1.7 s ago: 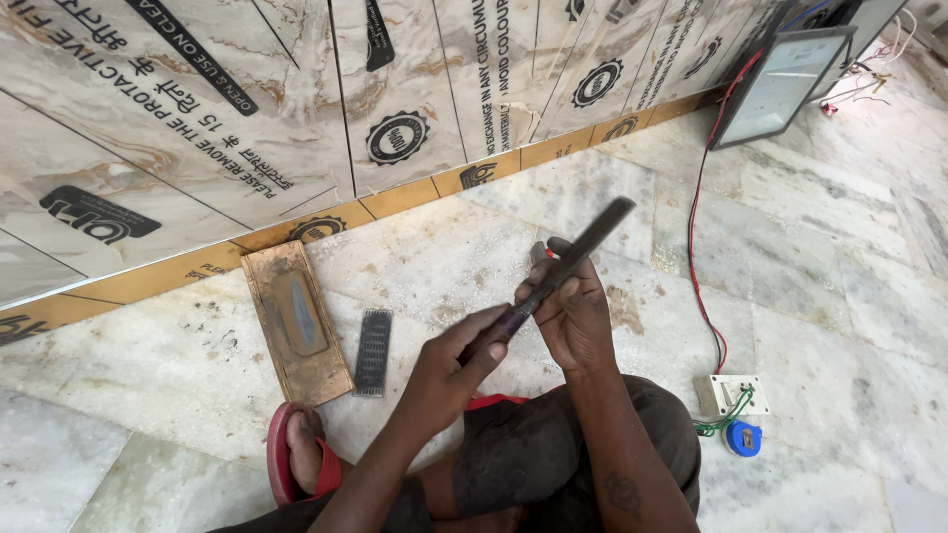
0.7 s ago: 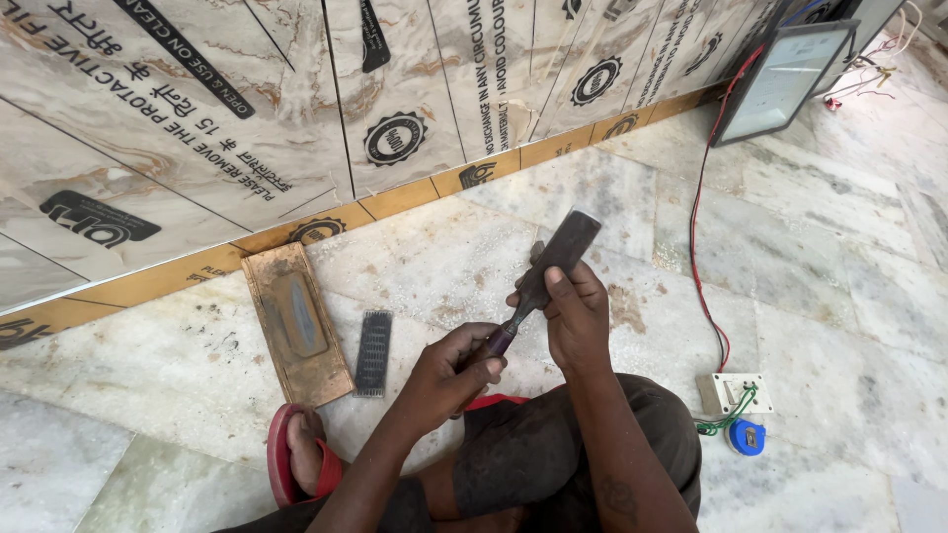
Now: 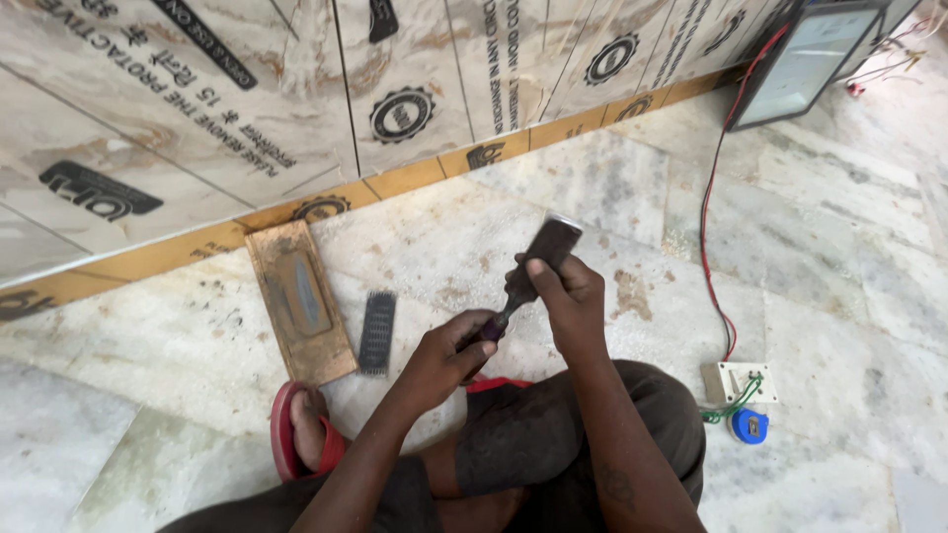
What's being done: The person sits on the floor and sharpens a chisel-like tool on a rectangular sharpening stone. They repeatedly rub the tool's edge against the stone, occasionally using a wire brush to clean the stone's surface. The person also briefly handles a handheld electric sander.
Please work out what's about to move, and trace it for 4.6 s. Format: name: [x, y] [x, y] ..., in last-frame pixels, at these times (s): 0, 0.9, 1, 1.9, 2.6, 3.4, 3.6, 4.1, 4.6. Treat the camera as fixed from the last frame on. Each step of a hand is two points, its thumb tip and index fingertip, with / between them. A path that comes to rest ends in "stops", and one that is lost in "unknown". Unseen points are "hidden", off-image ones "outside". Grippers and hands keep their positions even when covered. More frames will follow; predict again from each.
wide chisel with brown wooden handle: [507, 312] [521, 317] [521, 316] [518, 314] [540, 294] [544, 280] [542, 297] [639, 364] [671, 375]
left hand: [491, 349]/[496, 326] [511, 354]/[512, 335] [507, 353]/[509, 337] [498, 336]/[511, 329] [487, 321]/[517, 313] [495, 348]/[484, 292] [494, 361]/[484, 322] [599, 441]/[594, 415] [629, 437]/[608, 397]
right hand: [536, 263]/[522, 259] [561, 261]/[540, 246] [562, 263]/[541, 252] [564, 254]/[539, 243] [602, 234]/[563, 238] [624, 241]/[585, 215] [614, 245]/[573, 228] [750, 280]/[701, 316] [800, 309]/[735, 327]

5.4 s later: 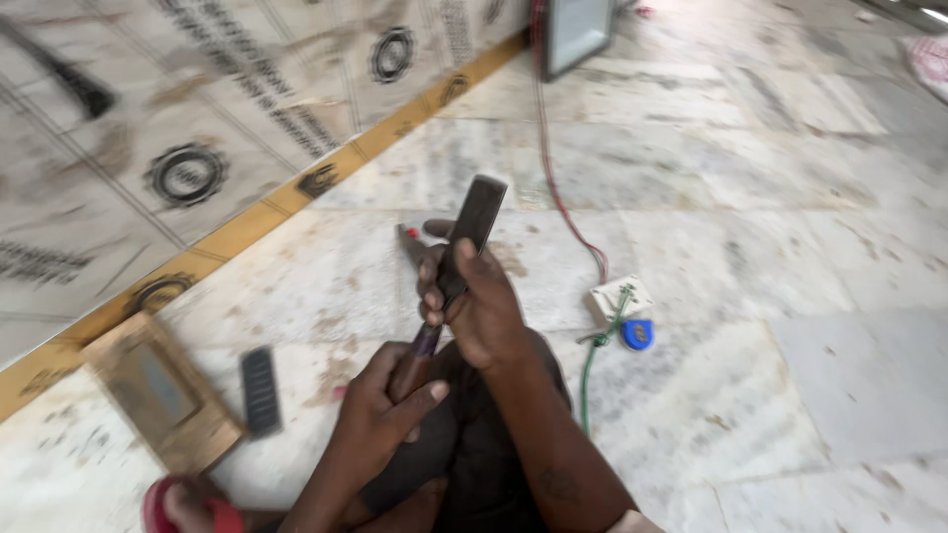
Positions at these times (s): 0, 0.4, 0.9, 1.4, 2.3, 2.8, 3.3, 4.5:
wide chisel with brown wooden handle: [438, 317] [338, 305] [280, 261] [292, 264] [293, 269] [290, 265] [287, 267] [251, 366]
left hand: [441, 385]/[425, 367] [294, 358]/[357, 368] [234, 373]/[209, 339] [232, 370]/[210, 346] [226, 371]/[200, 343] [211, 374]/[175, 337] [203, 377]/[172, 349] [251, 380]/[262, 371]
right hand: [471, 243]/[435, 229] [350, 284]/[343, 269] [297, 243]/[295, 235] [307, 253]/[309, 237] [309, 253]/[308, 243] [326, 248]/[321, 237] [319, 251]/[314, 234] [249, 360]/[246, 318]

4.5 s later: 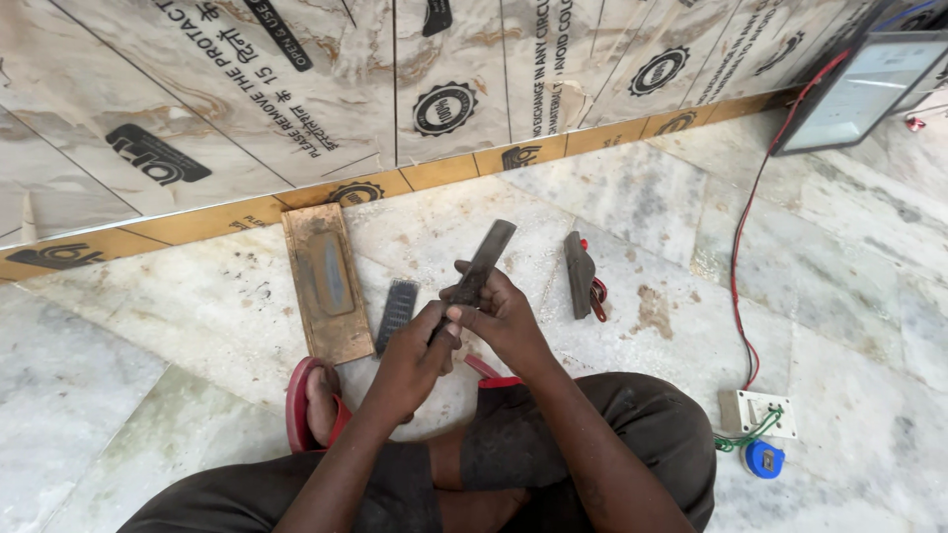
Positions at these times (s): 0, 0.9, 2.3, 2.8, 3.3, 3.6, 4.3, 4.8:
wide chisel with brown wooden handle: [452, 314] [407, 278] [384, 249] [392, 248] [394, 253] [390, 260] [397, 273] [396, 265]
left hand: [452, 328]/[456, 322] [414, 313]/[404, 275] [287, 297]/[273, 239] [319, 316]/[306, 254] [325, 316]/[315, 259] [326, 320]/[315, 265] [319, 337]/[325, 298] [320, 330]/[325, 290]
right hand: [456, 310]/[459, 267] [397, 249]/[390, 214] [335, 289]/[329, 263] [338, 281]/[328, 265] [337, 285]/[331, 268] [334, 287]/[336, 276] [342, 288]/[337, 278] [344, 288]/[343, 278]

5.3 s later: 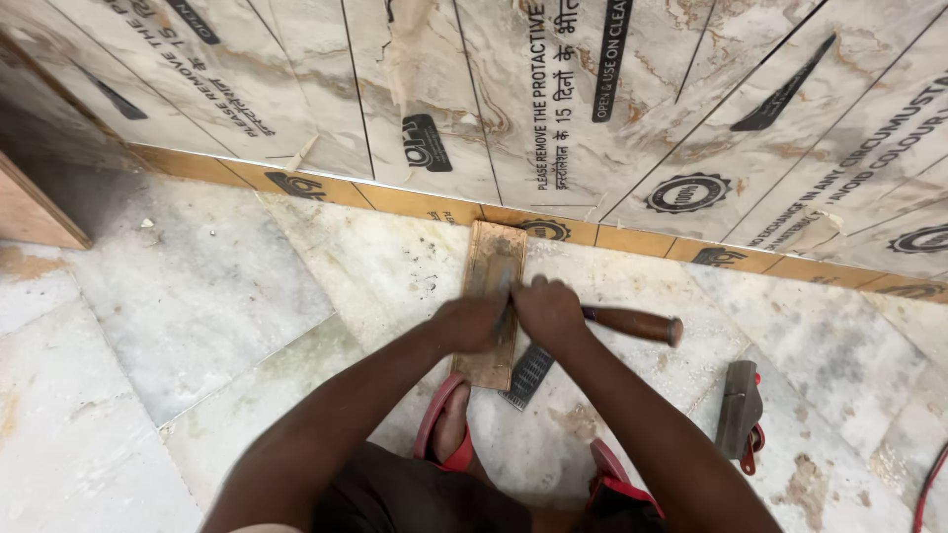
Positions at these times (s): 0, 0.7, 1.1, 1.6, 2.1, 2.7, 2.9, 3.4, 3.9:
wide chisel with brown wooden handle: [570, 308] [571, 339] [571, 295] [578, 298] [578, 304] [579, 298] [578, 329] [583, 323] [578, 310]
left hand: [496, 341]/[500, 299] [488, 369]/[496, 319] [502, 324]/[505, 282] [499, 337]/[504, 280] [494, 333]/[500, 278] [502, 328]/[507, 270] [490, 371]/[499, 320] [504, 353]/[502, 325] [502, 344]/[510, 274]
right hand: [525, 299]/[522, 290] [522, 330]/[517, 317] [528, 287]/[527, 281] [527, 290]/[516, 269] [527, 292]/[519, 275] [526, 285]/[525, 272] [526, 324]/[515, 308] [531, 316]/[526, 305] [524, 296]/[518, 274]

